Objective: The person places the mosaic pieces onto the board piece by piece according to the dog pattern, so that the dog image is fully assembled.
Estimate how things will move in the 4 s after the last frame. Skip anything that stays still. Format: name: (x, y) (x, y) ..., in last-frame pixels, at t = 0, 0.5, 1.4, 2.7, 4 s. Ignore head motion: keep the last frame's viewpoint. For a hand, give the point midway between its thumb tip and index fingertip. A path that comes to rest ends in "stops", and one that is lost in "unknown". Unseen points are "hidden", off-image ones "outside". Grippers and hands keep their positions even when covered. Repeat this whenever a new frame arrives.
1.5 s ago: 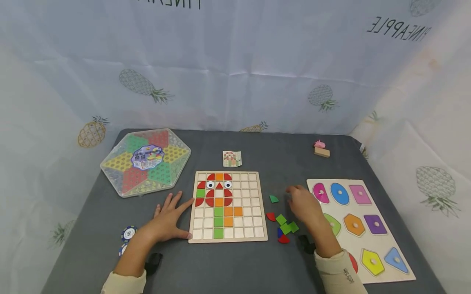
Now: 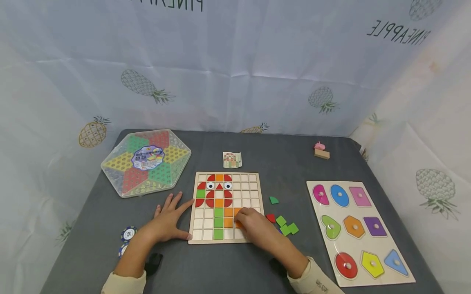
teal quarter-circle tile: (274, 200) (274, 200) (274, 201) (247, 212) (247, 212)
green square tile: (281, 220) (281, 220) (281, 220) hidden (249, 221)
right hand: (236, 227) (235, 227) (274, 204) (256, 207) (249, 221)

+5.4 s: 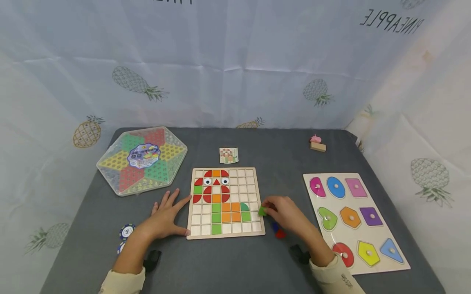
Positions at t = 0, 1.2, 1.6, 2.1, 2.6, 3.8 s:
green square tile: (263, 212) (246, 226) stops
red quarter-circle tile: (269, 211) (269, 211) (269, 211) (270, 206) (242, 179) (234, 181)
right hand: (263, 213) (248, 228) (272, 212) (271, 208) (240, 183) (230, 180)

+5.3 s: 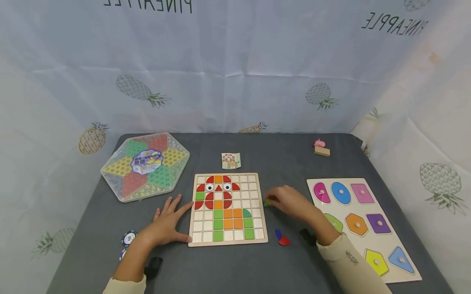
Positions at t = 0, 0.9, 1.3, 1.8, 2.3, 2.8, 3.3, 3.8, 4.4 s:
green square tile: (268, 203) (236, 195) stops
red quarter-circle tile: (284, 241) (284, 241) (284, 241) (279, 243) (277, 229) (237, 201) stops
right hand: (266, 206) (239, 200) (274, 232) (280, 247) (274, 232) (235, 203) stops

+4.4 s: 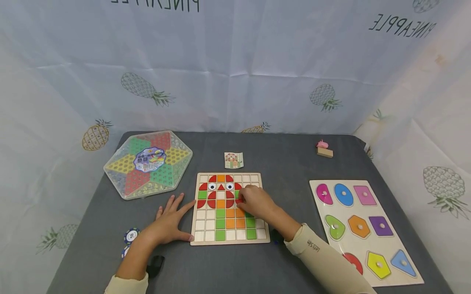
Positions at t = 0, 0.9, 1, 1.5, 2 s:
small blue mosaic piece: hidden (278, 245) (278, 246) (263, 214) hidden
right hand: (238, 206) (279, 249) (280, 250) (264, 217) unknown

